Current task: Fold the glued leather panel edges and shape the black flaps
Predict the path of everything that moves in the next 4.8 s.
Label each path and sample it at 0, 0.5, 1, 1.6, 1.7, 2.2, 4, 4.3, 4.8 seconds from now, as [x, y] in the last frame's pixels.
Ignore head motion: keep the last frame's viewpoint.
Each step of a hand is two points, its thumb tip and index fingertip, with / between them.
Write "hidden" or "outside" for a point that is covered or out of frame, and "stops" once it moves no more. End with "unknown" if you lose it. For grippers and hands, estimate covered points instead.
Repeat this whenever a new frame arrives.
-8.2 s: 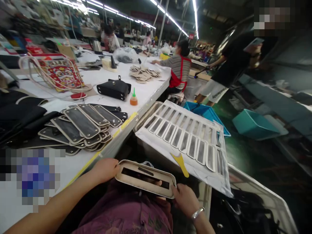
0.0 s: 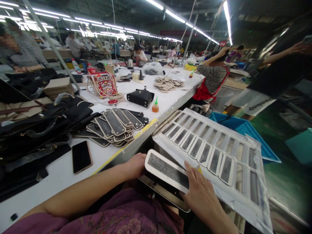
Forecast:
black leather bag body with beige rim: [155, 186] [149, 186] [151, 174] [153, 189] [151, 190] [152, 191] [153, 186] [152, 188] [152, 182]
glued oblong leather panel, dark with cream border: [171, 172] [163, 179] [150, 194] [163, 177] [161, 178] [163, 183] [158, 178] [160, 181] [163, 181]
right hand: [185, 186]/[186, 163] [175, 190]/[178, 168] [165, 207]/[157, 181] [174, 198]/[173, 168] [171, 199]/[171, 169] [171, 202]/[165, 179] [169, 193]/[162, 175] [168, 194]/[157, 179] [146, 189]/[139, 178]

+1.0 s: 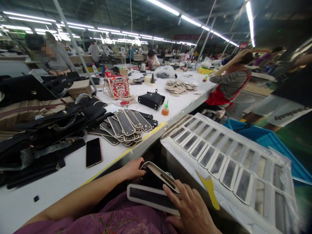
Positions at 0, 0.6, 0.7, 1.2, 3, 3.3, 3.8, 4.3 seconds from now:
black leather bag body with beige rim: [158, 179] [160, 195] [158, 195] [158, 197] [160, 192] [158, 193] [159, 187] [170, 199]
glued oblong leather panel, dark with cream border: [157, 199] [171, 183] [169, 184] [170, 190] [165, 183] [167, 187] [171, 188] [174, 188]
left hand: [143, 172]/[144, 166] [146, 171]/[151, 166] [145, 168]/[147, 162] [145, 168]/[140, 173] [140, 171]/[139, 172] [141, 170]/[141, 172] [143, 168]/[143, 167] [149, 168]/[146, 167]
right hand: [171, 215]/[165, 186] [182, 208]/[182, 176] [178, 208]/[180, 176] [178, 211]/[173, 186] [176, 202]/[170, 181] [175, 202]/[164, 185] [153, 194]/[146, 181] [203, 200]/[205, 187]

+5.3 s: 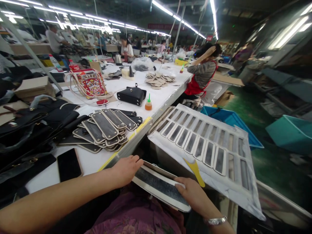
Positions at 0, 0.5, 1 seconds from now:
black leather bag body with beige rim: [158, 198] [162, 190] [162, 194]
left hand: [134, 170]/[139, 167] [147, 200]/[159, 192] [146, 195]/[165, 192]
right hand: [177, 183]/[172, 180] [178, 184]/[173, 177] [188, 201]/[186, 193]

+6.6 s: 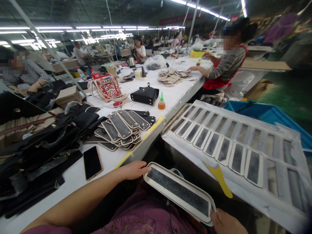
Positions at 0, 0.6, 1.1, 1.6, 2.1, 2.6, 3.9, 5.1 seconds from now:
black leather bag body with beige rim: [175, 203] [175, 203] [177, 204] [174, 199] [174, 200] [174, 197] [174, 204] [181, 209]
left hand: [151, 168]/[144, 173] [149, 166]/[144, 174] [151, 170]/[143, 171] [195, 225]/[205, 214] [194, 228]/[204, 212] [197, 233]/[201, 212] [151, 174]/[145, 170] [190, 192]/[197, 195]

